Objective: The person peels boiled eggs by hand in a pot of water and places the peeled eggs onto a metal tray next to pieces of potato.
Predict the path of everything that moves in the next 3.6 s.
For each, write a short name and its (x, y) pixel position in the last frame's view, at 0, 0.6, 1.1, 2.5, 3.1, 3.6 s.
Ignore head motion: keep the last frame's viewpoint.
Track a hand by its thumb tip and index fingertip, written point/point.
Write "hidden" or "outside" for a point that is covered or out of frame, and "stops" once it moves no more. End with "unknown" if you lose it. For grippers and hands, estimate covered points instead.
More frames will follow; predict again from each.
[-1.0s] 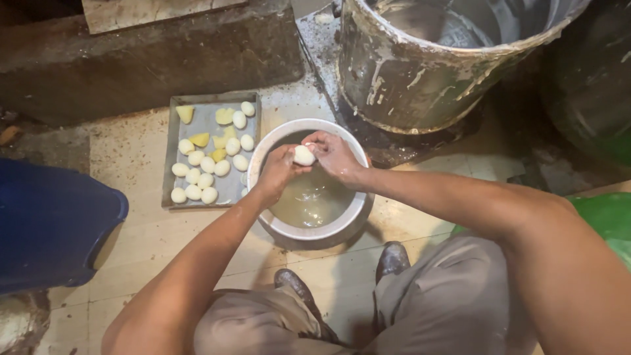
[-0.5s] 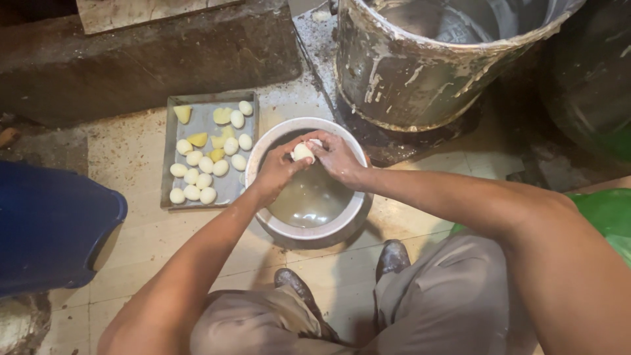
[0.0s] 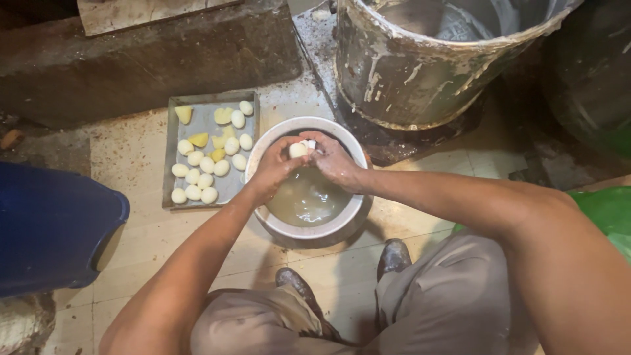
boiled egg: (299, 150) hidden hidden hidden hidden (301, 167)
left hand: (304, 161)/(304, 143) (294, 184)/(295, 169) (282, 220)/(286, 214) (298, 206)/(301, 199) (304, 175)/(303, 175) (300, 154)/(300, 157)
right hand: (310, 152)/(302, 139) (321, 184)/(319, 173) (328, 201)/(328, 173) (323, 188)/(328, 184) (306, 184)/(301, 175) (309, 162)/(307, 164)

